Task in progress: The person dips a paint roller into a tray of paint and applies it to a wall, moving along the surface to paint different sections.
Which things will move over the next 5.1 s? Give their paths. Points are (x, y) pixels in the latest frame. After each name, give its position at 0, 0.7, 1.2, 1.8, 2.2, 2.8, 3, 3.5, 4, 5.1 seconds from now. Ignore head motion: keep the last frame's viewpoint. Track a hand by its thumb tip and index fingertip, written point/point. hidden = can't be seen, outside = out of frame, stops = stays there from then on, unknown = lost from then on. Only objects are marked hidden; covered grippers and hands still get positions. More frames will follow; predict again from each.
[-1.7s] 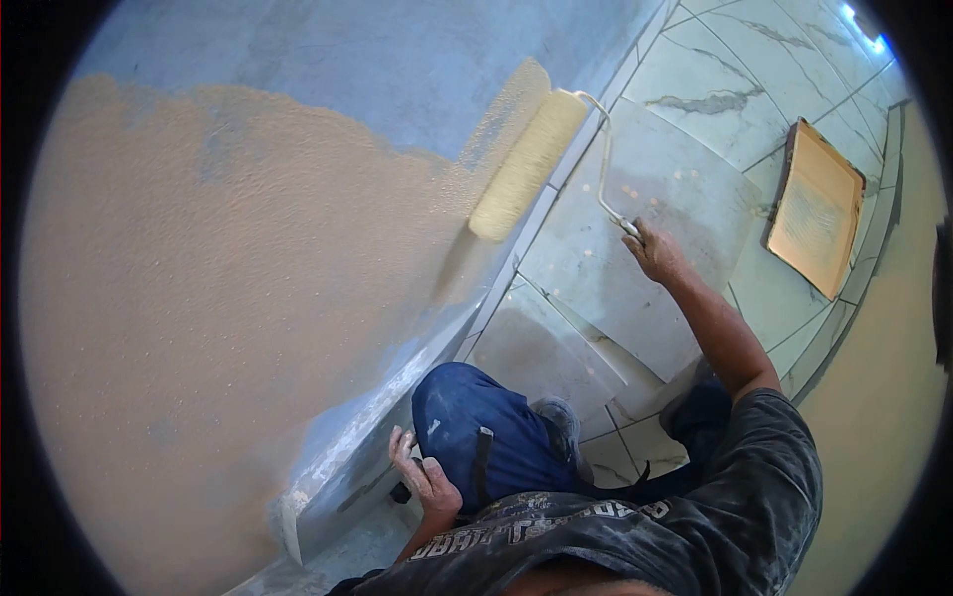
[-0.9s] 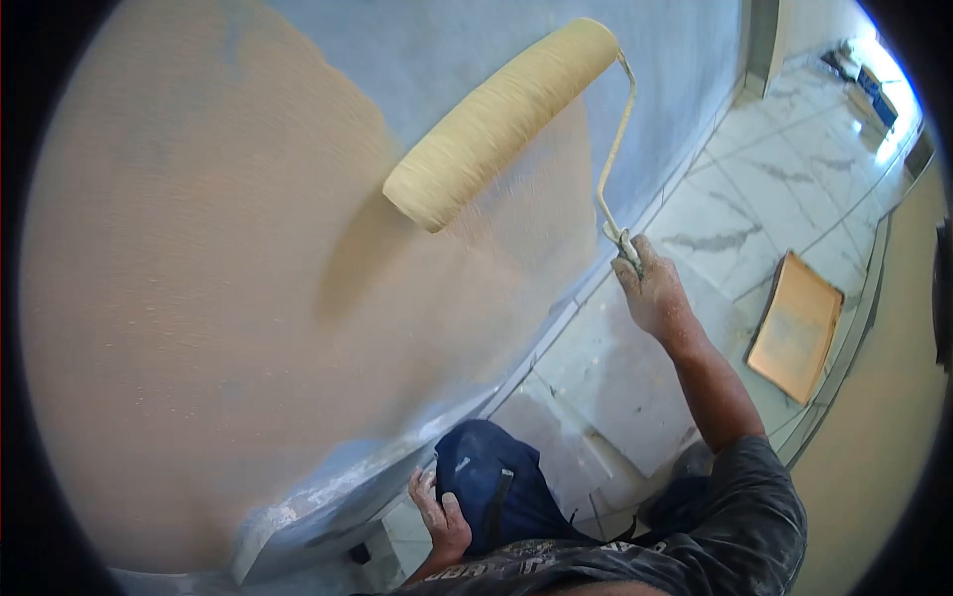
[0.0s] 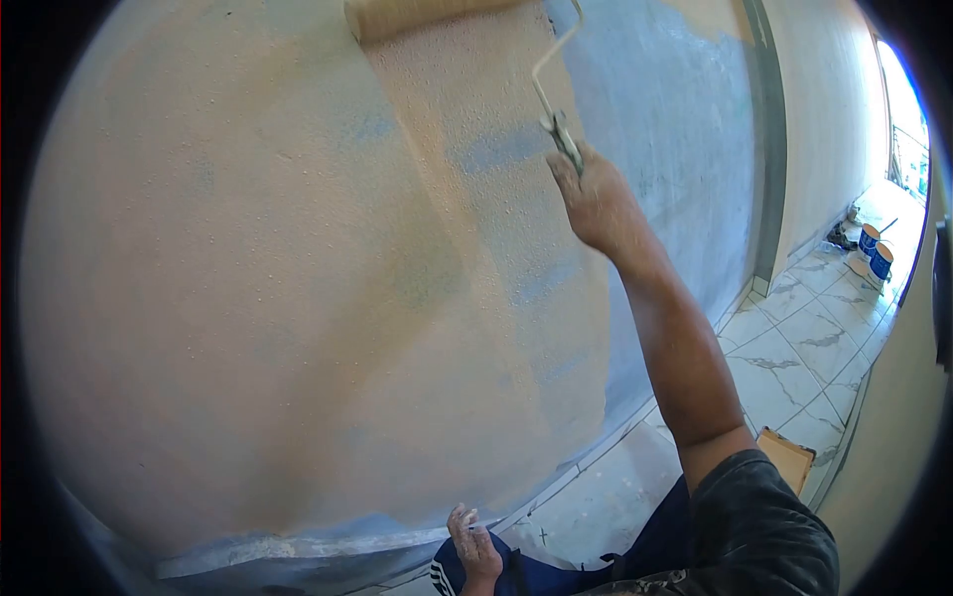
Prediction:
paint roller with cream sleeve: (439, 7) (521, 136) outside (521, 92) (550, 226) (528, 35) (533, 74) (535, 92) outside outside
left hand: (481, 529)/(474, 515) (546, 533)/(550, 522) (575, 532)/(579, 525) (585, 536)/(587, 529) (579, 546)/(583, 540) (579, 546)/(581, 539) (576, 544)/(579, 537) (585, 545)/(581, 532) (587, 536)/(584, 523) (591, 538)/(584, 523)
right hand: (555, 158)/(568, 173) (603, 295)/(610, 293) (552, 59)/(562, 84) (609, 259)/(618, 261) (617, 363)/(626, 360) (620, 222)/(626, 230) (623, 254)/(629, 256) (613, 270)/(617, 267) (537, 18)/(552, 50) (498, 11)/(516, 45)

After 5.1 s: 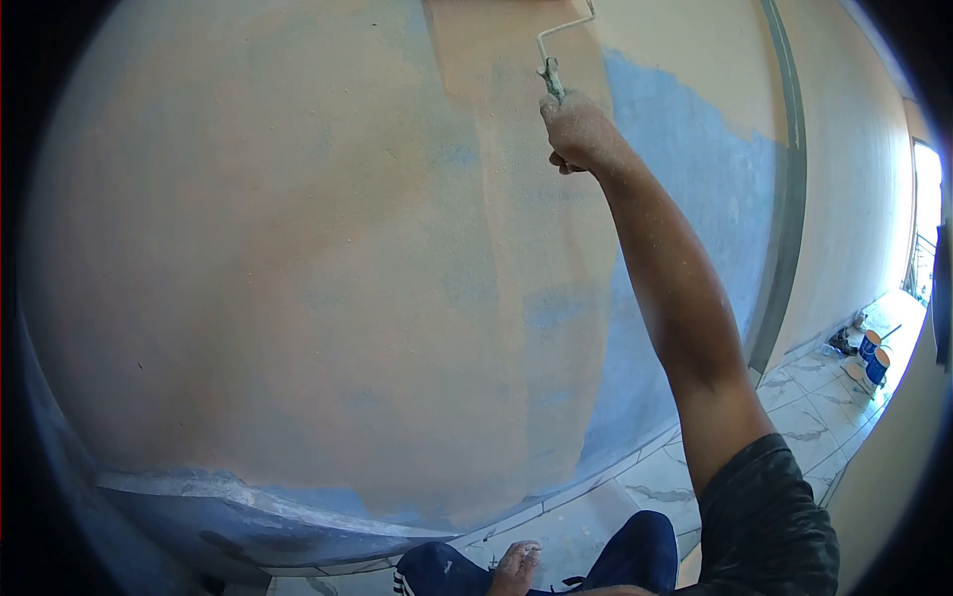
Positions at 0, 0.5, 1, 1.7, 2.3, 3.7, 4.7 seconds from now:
paint roller with cream sleeve: (566, 25) (510, 134) outside (453, 54) (440, 71) (497, 467) (502, 517)
left hand: (536, 557)/(533, 542) (535, 562)/(532, 545) (532, 563)/(529, 548) (519, 563)/(523, 550) (512, 560)/(516, 553) outside outside
right hand: (545, 107)/(553, 133) (555, 292)/(568, 292) (505, 121)/(512, 140) (505, 217)/(521, 221) (498, 237)/(517, 239) (526, 532)/(531, 535) (534, 576)/(539, 579)

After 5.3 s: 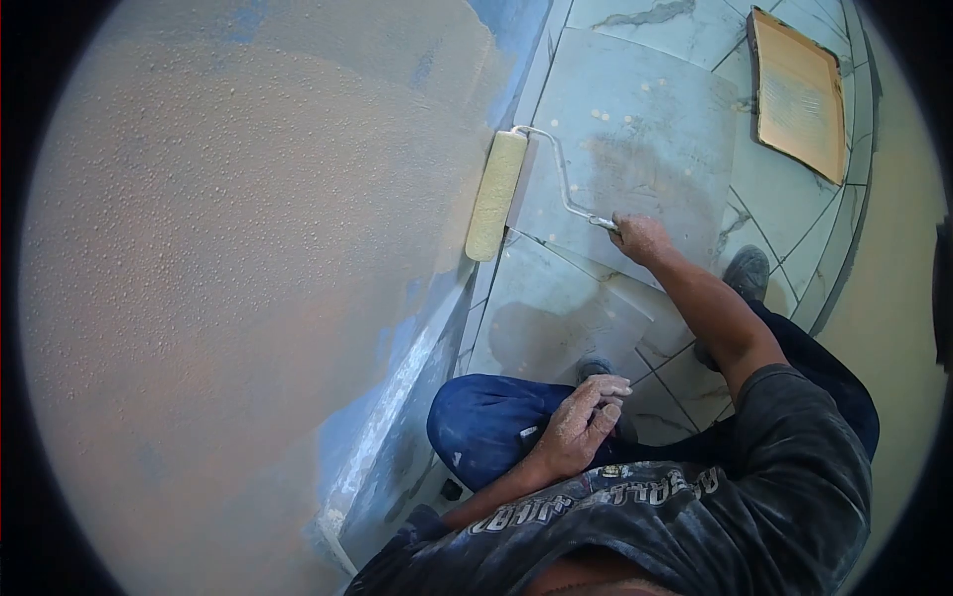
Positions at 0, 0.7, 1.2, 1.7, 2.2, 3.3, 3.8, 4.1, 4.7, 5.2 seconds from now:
paint roller with cream sleeve: (496, 195) (488, 197) (495, 197) (485, 196) (433, 185) hidden hidden hidden hidden hidden
left hand: (616, 408)/(623, 393) (621, 402)/(628, 388) (622, 402)/(627, 387) (624, 403)/(630, 388) (625, 404)/(630, 389) (615, 373)/(620, 356) (605, 316)/(606, 305) (604, 308)/(606, 298) (608, 333)/(599, 316) (618, 368)/(616, 351)
right hand: (613, 234)/(622, 232) (604, 234)/(616, 231) (610, 233)/(619, 230) (602, 235)/(618, 232) (567, 234)/(584, 230) (349, 101)/(443, 91) unknown

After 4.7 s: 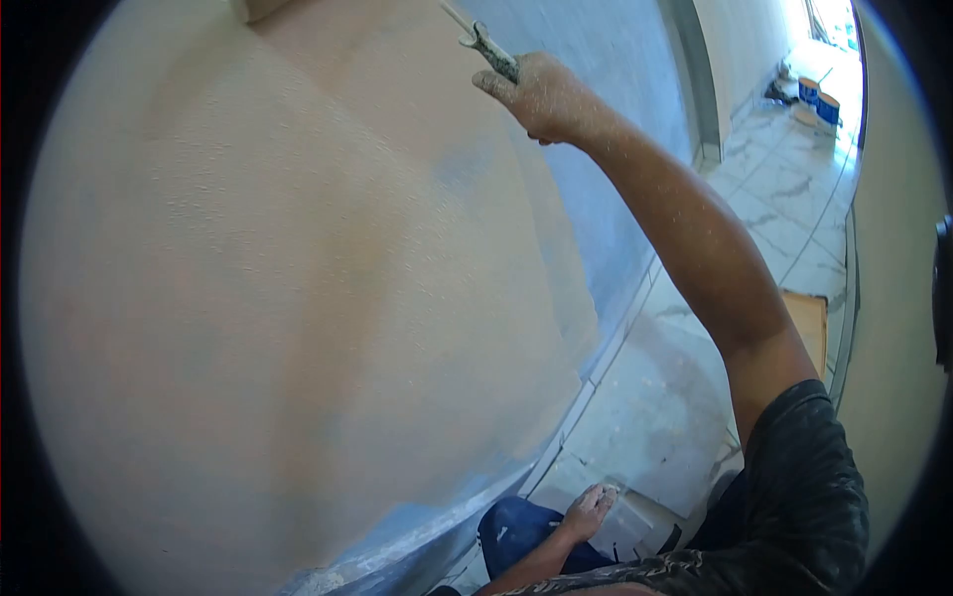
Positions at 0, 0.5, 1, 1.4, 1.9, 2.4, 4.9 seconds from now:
paint roller with cream sleeve: (265, 4) (447, 180) (536, 302) (578, 354) (592, 374) (584, 365) (329, 13)
left hand: (611, 495)/(608, 491) (611, 505)/(613, 503) (611, 511)/(615, 511) (612, 507)/(615, 509) (613, 501)/(617, 505) (614, 504)/(618, 506) (615, 491)/(617, 487)
right hand: (477, 80)/(513, 110) (575, 269)/(593, 282) (618, 358)/(626, 362) (642, 396)/(651, 398) (655, 410)/(663, 411) (648, 404)/(657, 406) (543, 80)/(573, 98)

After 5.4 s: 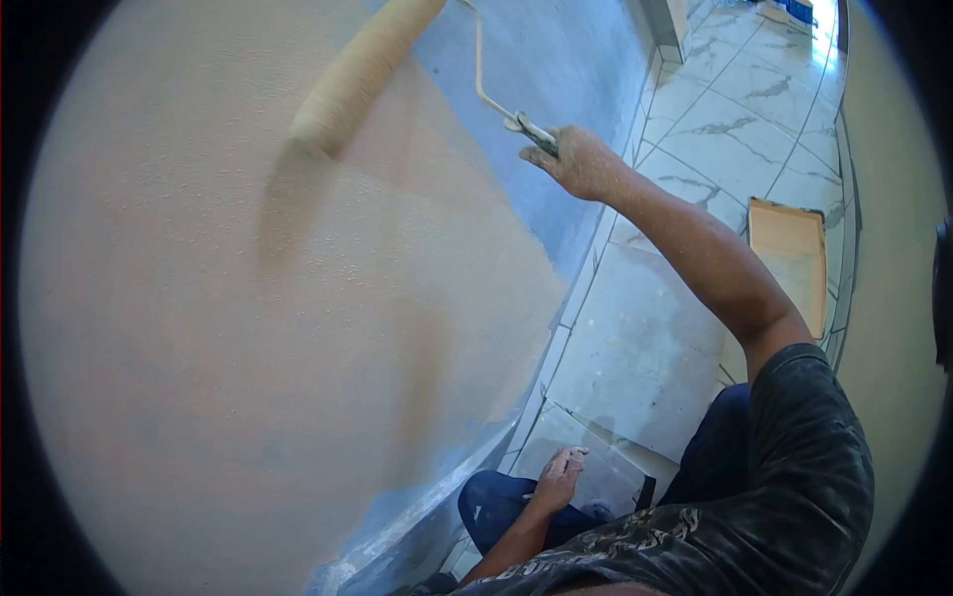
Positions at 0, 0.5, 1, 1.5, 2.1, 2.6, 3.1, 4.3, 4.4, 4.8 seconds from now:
paint roller with cream sleeve: (366, 70) (507, 198) (559, 250) (584, 268) (552, 246) (492, 195) (403, 99) hidden hidden hidden
left hand: (578, 456)/(583, 451) (545, 472)/(551, 468) (531, 477)/(538, 475) (533, 473)/(540, 471) (538, 475)/(543, 466) (535, 456)/(541, 449) (518, 446)/(529, 433) (584, 381)/(575, 374) (545, 425)/(554, 412) (531, 455)/(545, 444)
right hand: (524, 156)/(556, 169) (603, 255)/(617, 257) (643, 288)/(654, 289) (663, 300)/(672, 300) (641, 293)/(655, 288) (608, 266)/(626, 263) (547, 190)/(576, 195) outside outside outside

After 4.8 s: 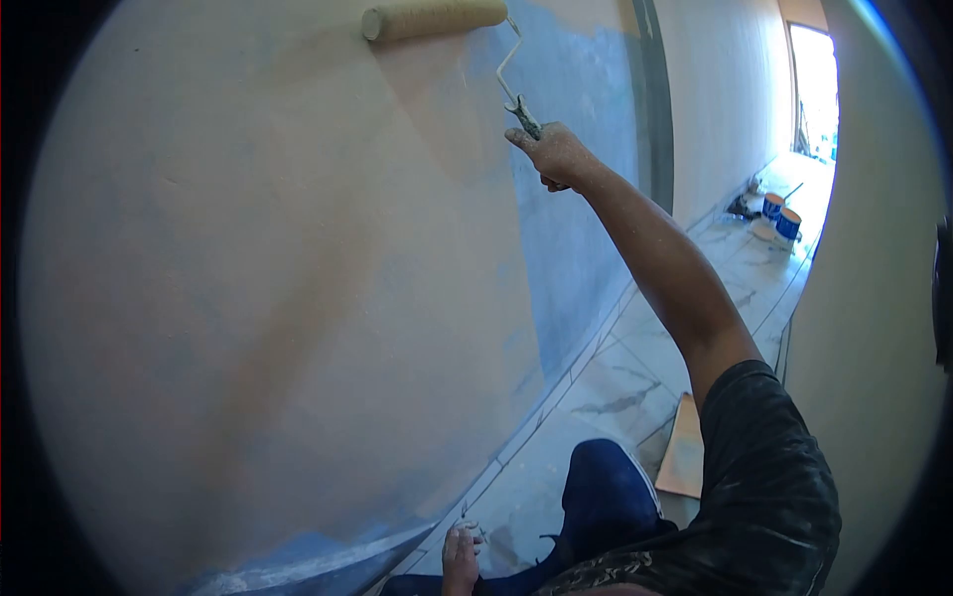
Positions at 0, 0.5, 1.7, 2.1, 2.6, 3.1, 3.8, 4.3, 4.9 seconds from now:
paint roller with cream sleeve: (435, 18) (472, 196) (530, 403) (537, 353) (402, 360) (297, 420) (330, 551) (344, 538) (344, 533)
left hand: (462, 531)/(473, 528) (465, 538)/(474, 536) (439, 556)/(446, 555) (466, 559)/(467, 552) (510, 501)/(494, 485) (406, 563)/(397, 551) outside outside (395, 585)/(394, 587)
right hand: (509, 131)/(541, 162) (532, 301)/(550, 314) (587, 448)/(597, 450) (592, 428)/(599, 426) (506, 485)/(491, 474) (422, 565)/(400, 540) (475, 520)/(471, 517) (462, 518)/(465, 515) (455, 526)/(459, 522)

